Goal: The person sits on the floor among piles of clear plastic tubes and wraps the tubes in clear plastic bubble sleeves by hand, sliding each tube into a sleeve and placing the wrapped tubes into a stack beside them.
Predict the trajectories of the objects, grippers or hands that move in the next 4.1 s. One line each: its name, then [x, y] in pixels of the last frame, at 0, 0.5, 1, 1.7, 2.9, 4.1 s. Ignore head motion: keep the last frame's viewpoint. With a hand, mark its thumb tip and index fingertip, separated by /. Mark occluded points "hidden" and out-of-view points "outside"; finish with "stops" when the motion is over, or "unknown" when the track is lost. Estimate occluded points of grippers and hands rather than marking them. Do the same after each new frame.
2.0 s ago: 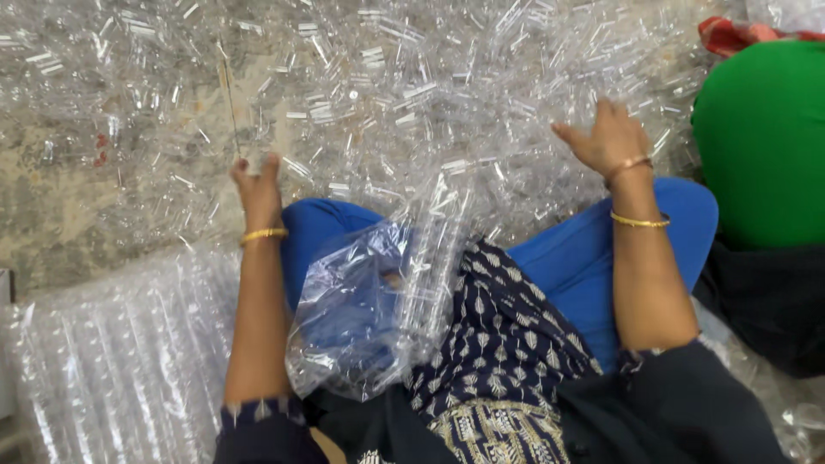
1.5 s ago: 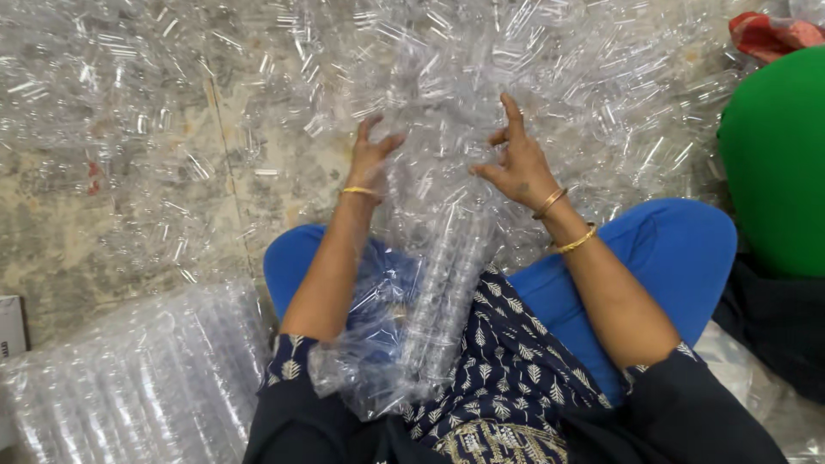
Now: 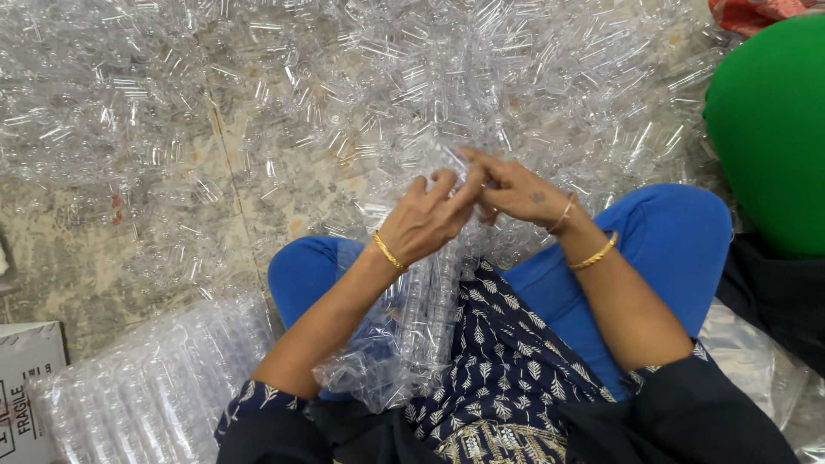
bunch of clear plastic tubes: [458, 168] [479, 165] [474, 155] [535, 117] [598, 95] [429, 134]
left hand: [453, 199]/[465, 184] [360, 140]/[360, 116] [441, 147]/[433, 111] [375, 107]/[362, 68] [498, 116]/[487, 55] [394, 110]/[419, 85]
right hand: [468, 190]/[454, 146] [488, 167]/[460, 154] [501, 172]/[466, 146] [560, 106]/[529, 82] [645, 77]/[585, 70] [484, 173]/[455, 173]

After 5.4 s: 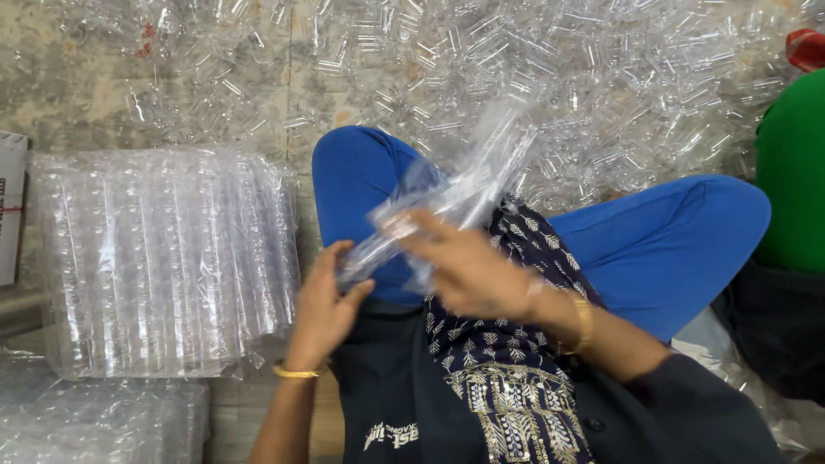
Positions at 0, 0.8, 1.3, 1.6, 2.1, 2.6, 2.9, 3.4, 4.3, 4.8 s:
clear plastic sleeve with rows of tubes: [432, 213] [399, 226] [432, 226] stops
bunch of clear plastic tubes: [419, 226] [424, 195] [409, 207] [409, 207] [409, 207] hidden hidden hidden hidden hidden
bunch of clear plastic tubes: hidden hidden hidden hidden [614, 36] [598, 85] [563, 81] [595, 67] [672, 45] [658, 68]
left hand: [365, 284]/[349, 250] [327, 243]/[320, 211] [303, 52]/[296, 67] [419, 26]/[390, 17] [490, 7]/outside [541, 42]/[519, 16] [555, 45]/[528, 23] [558, 107]/[564, 47] outside [624, 64]/[679, 46]
right hand: [442, 269]/[391, 231] [452, 225]/[443, 179] [670, 66]/[733, 64] [611, 55]/[662, 24] [591, 52]/[622, 3] [578, 89]/[594, 68] [549, 101]/[566, 60] [591, 76]/[630, 21] [651, 56]/[667, 27] [652, 74]/[669, 55]

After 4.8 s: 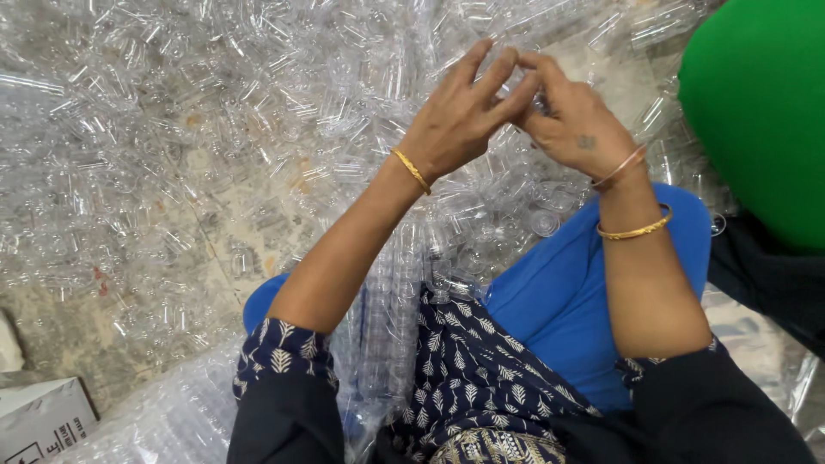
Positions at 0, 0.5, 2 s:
bunch of clear plastic tubes: [522, 88] [656, 25] [703, 28]
left hand: [488, 94]/[526, 63] outside [572, 20]/outside
right hand: [516, 101]/[530, 64] outside outside

